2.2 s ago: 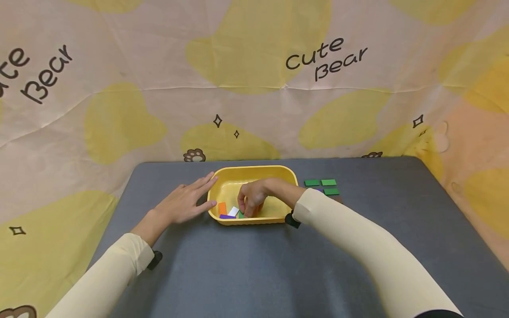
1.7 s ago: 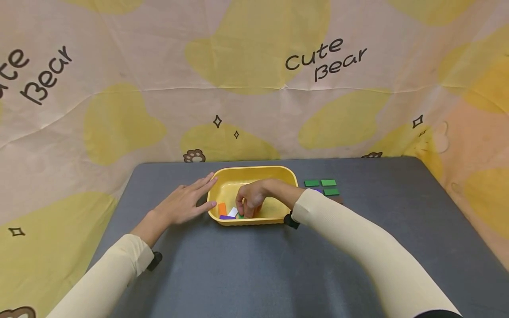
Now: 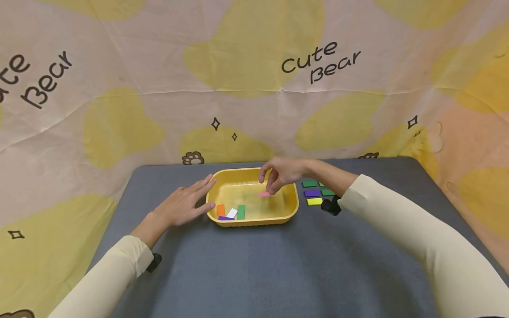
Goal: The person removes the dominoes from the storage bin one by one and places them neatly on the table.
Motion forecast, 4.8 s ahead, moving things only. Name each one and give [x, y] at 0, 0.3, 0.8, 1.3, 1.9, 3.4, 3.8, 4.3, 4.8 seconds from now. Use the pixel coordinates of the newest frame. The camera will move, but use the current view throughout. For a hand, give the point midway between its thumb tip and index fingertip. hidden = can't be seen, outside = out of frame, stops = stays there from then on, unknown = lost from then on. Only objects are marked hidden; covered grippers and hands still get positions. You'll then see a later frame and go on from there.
pink domino: [265, 194] [272, 183] [292, 183] [311, 195] [317, 209] stops
right hand: [263, 190] [271, 181] [291, 181] [310, 195] [314, 208] [311, 201] [285, 178] [266, 185] [250, 196]

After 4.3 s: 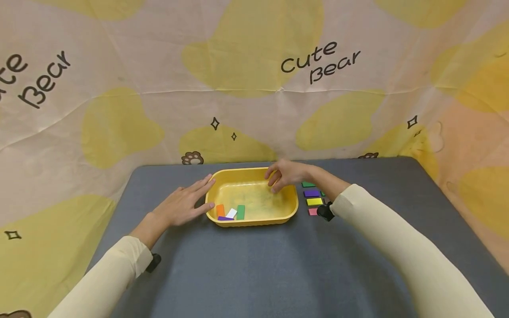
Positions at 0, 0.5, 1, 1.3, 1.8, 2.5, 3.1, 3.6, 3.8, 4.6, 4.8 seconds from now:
green domino: [241, 212] [241, 212] [241, 212] [241, 212] [242, 214] [241, 216] [252, 213] [273, 197] [284, 189] [324, 192] [330, 200]
right hand: [266, 185] [250, 197] [236, 205] [235, 210] [235, 207] [231, 211] [245, 203] [270, 189] [282, 181] [324, 185] [329, 192]

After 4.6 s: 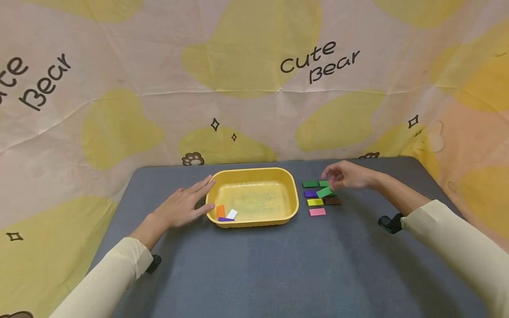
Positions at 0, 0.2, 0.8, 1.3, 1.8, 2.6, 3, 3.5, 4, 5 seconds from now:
green domino: [324, 192] [330, 200] [337, 210] [337, 210] [335, 209] [335, 211] [335, 210] [335, 210] [335, 210] hidden
right hand: [324, 185] [330, 192] [338, 206] [339, 206] [337, 207] [337, 207] [339, 210] [338, 213] [337, 208] [260, 190]

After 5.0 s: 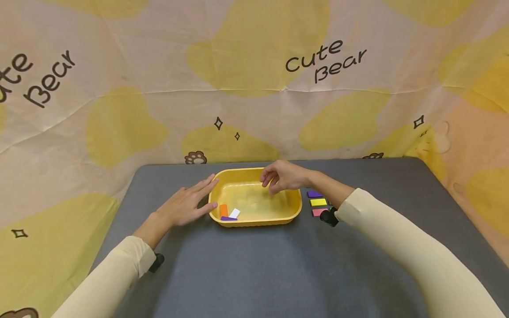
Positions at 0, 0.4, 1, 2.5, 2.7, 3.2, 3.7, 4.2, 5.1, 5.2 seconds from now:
white domino: [235, 213] [235, 213] [235, 213] [234, 213] [234, 214] [234, 214] [236, 212] [240, 209] [278, 192] [284, 194]
right hand: [263, 189] [248, 195] [234, 204] [231, 211] [232, 211] [232, 212] [233, 210] [239, 203] [279, 191] [285, 192]

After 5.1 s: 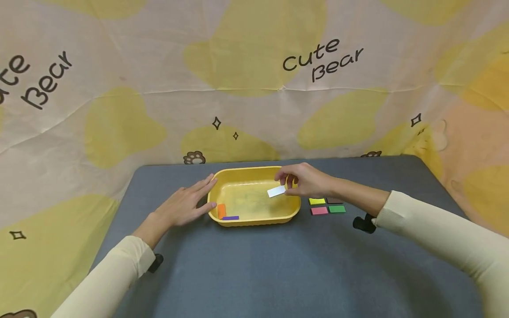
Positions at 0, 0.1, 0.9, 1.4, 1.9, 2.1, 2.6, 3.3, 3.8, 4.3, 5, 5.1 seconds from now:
white domino: [276, 191] [282, 193] [320, 212] [324, 220] stops
right hand: [277, 190] [284, 191] [323, 212] [326, 220] [326, 221] [327, 222] [317, 208] [257, 194] [242, 204] [230, 213] [221, 214] [220, 214]

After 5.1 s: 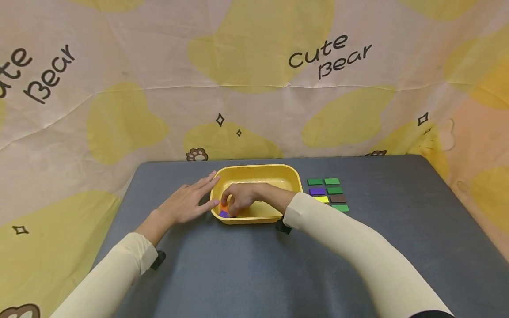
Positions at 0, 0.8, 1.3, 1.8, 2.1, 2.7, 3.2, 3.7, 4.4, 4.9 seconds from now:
purple domino: [225, 215] [224, 215] [232, 211] [255, 204] [273, 199] [304, 196] [327, 202] [343, 214] [344, 220] [346, 221]
right hand: [223, 212] [223, 214] [231, 208] [253, 202] [272, 198] [304, 197] [328, 203] [344, 215] [346, 220] [333, 194]

